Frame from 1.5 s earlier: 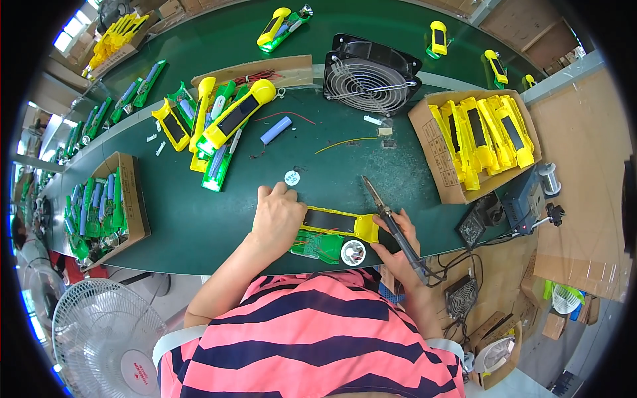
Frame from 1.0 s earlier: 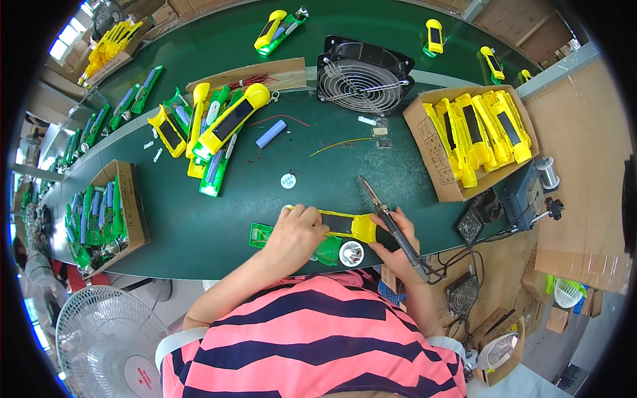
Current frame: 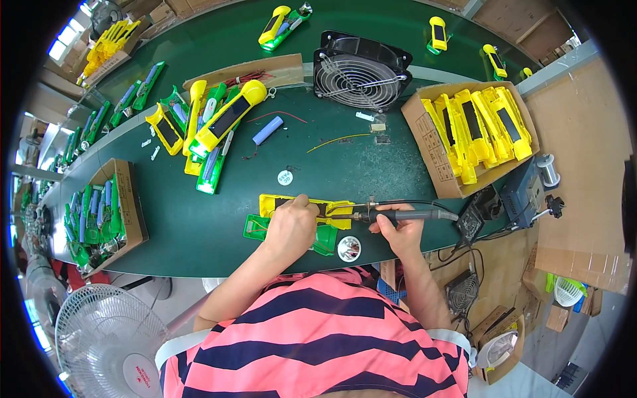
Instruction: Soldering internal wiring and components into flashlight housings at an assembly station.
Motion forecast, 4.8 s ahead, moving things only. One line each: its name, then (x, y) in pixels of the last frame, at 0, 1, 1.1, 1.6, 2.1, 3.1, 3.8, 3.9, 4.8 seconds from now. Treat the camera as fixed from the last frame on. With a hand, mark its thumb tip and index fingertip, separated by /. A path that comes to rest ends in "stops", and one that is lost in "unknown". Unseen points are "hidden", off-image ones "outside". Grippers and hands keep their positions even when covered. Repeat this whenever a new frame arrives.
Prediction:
soldering iron: (388, 215) (355, 227) (348, 230) (365, 213) (377, 216) (382, 213) (380, 215) (382, 217) (365, 216)
yellow flashlight shell with solar panel: (309, 210) (310, 211) (309, 210) (318, 196) stops
green flashlight housing with circuit board: (315, 238) (318, 240) (317, 239) (309, 224) (310, 224) (319, 221) (315, 223) (316, 221) (312, 227)
blue cylindrical battery: hidden hidden hidden hidden hidden hidden (77, 210) (103, 188) (291, 225)
left hand: (309, 217)/(310, 218) (311, 215)/(312, 214) (310, 216)/(311, 216) (198, 134)/(193, 138) (121, 179)/(120, 181) (67, 214)/(65, 211) (77, 207)/(65, 205) (92, 192)/(78, 184) (283, 232)/(277, 222)
right hand: (376, 217)/(378, 209) (335, 252)/(349, 220) (328, 259)/(340, 219) (347, 241)/(354, 204) (355, 239)/(360, 205) (362, 240)/(364, 206) (360, 240)/(361, 209) (359, 239)/(360, 208) (350, 238)/(348, 205)

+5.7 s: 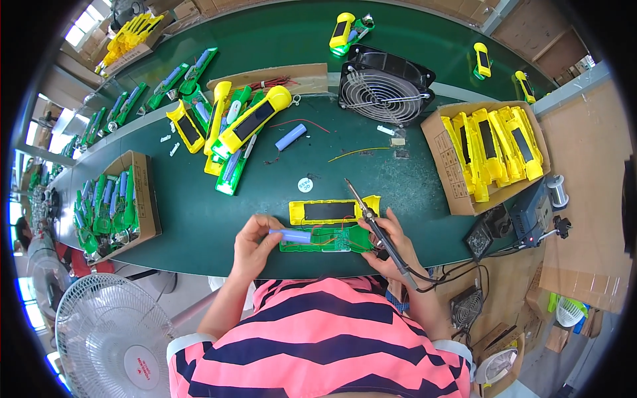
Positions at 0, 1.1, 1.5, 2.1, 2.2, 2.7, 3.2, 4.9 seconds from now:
soldering iron: (379, 232) (378, 232) (383, 230) (383, 236) (388, 245) (401, 244) stops
green flashlight housing with circuit board: (326, 240) (329, 239) (333, 237) (332, 229) stops
blue cylindrical battery: (291, 236) (308, 238) (318, 237) (321, 231) (321, 230) hidden hidden hidden
left hand: (281, 234)/(276, 227) (296, 244)/(285, 239) (307, 244)/(308, 232) (328, 236)/(333, 231) (330, 237)/(334, 232) (325, 235)/(324, 232) (327, 234)/(325, 231) unknown
right hand: (365, 253)/(361, 224) (362, 254)/(358, 224) (369, 250)/(366, 218) (363, 251)/(370, 226) (373, 252)/(374, 241) (393, 243)/(396, 234) (388, 241)/(394, 230) (383, 248)/(387, 236)

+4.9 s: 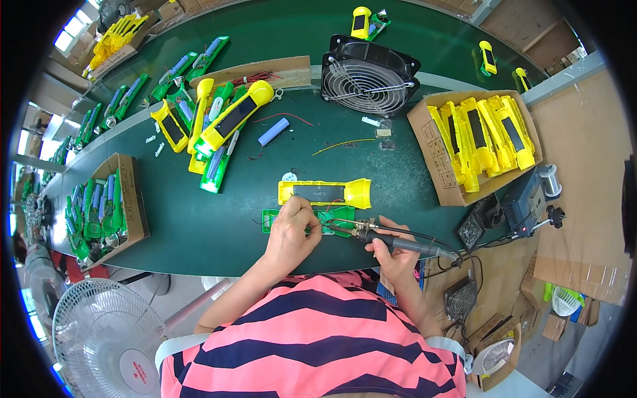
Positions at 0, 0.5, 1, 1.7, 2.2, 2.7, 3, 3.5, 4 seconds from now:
soldering iron: (386, 239) (390, 243) (397, 240) (393, 239) (388, 246) (384, 246) (387, 246) (403, 246) (401, 246)
right hand: (372, 242)/(375, 230) (377, 244)/(380, 232) (386, 243)/(391, 230) (384, 241)/(388, 231) (375, 247)/(381, 237) (371, 246)/(377, 236) (376, 246)/(383, 235) (390, 245)/(397, 235) (390, 247)/(397, 236)

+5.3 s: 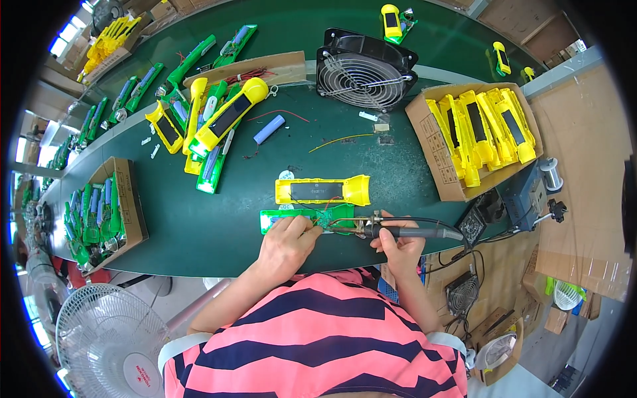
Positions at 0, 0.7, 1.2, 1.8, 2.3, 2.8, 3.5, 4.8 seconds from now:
soldering iron: (388, 232) (406, 228) (444, 231) (444, 229) (436, 223) (441, 227) (451, 231) (474, 203)
yellow flashlight shell with solar panel: (321, 191) (321, 191) (321, 191) (321, 191) (321, 191) (321, 191) (307, 206) (208, 27)
green flashlight housing with circuit board: (315, 219) (312, 218) (313, 219) (313, 219) (311, 220) (311, 222) (320, 223) (227, 26)
green flashlight housing with battery: (192, 59) (192, 59) (192, 59) (192, 59) (192, 59) (192, 59) (192, 59) (230, 47)
left hand: (310, 238)/(316, 231) (312, 236)/(317, 229) (197, 158)/(195, 155) (161, 151)/(156, 146) (265, 219)/(264, 215) (267, 228)/(262, 207) (278, 226)/(270, 214) (241, 54)/(238, 33)
right hand: (380, 231)/(383, 222) (401, 226)/(404, 218) (437, 225)/(437, 218) (437, 224)/(436, 216) (435, 221)/(437, 213) (435, 225)/(438, 217) (446, 228)/(447, 220) (473, 203)/(480, 195)

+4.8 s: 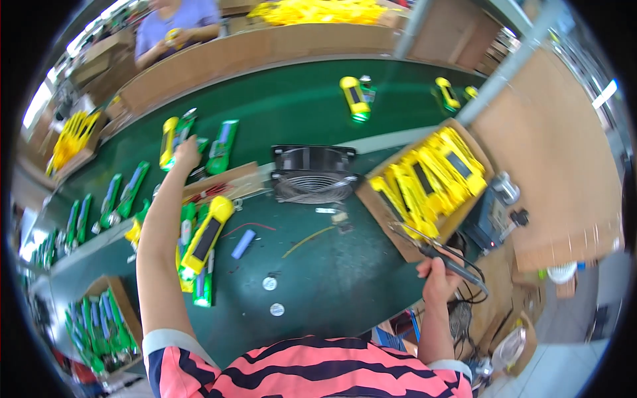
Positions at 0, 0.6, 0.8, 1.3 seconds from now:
soldering iron: (440, 258) (468, 174) (472, 179) (393, 280)
green flashlight housing with battery: (195, 151) (154, 203) (243, 307) (289, 313)
yellow flashlight shell with solar panel: (459, 165) (472, 166) (463, 168) (349, 272)
left hand: (205, 155)/(199, 133) (149, 204)/(118, 173) (226, 313)/(209, 290) (265, 318)/(257, 308)
right hand: (439, 258)/(444, 249) (464, 197)/(466, 174) (466, 197)/(469, 175) (383, 288)/(387, 277)

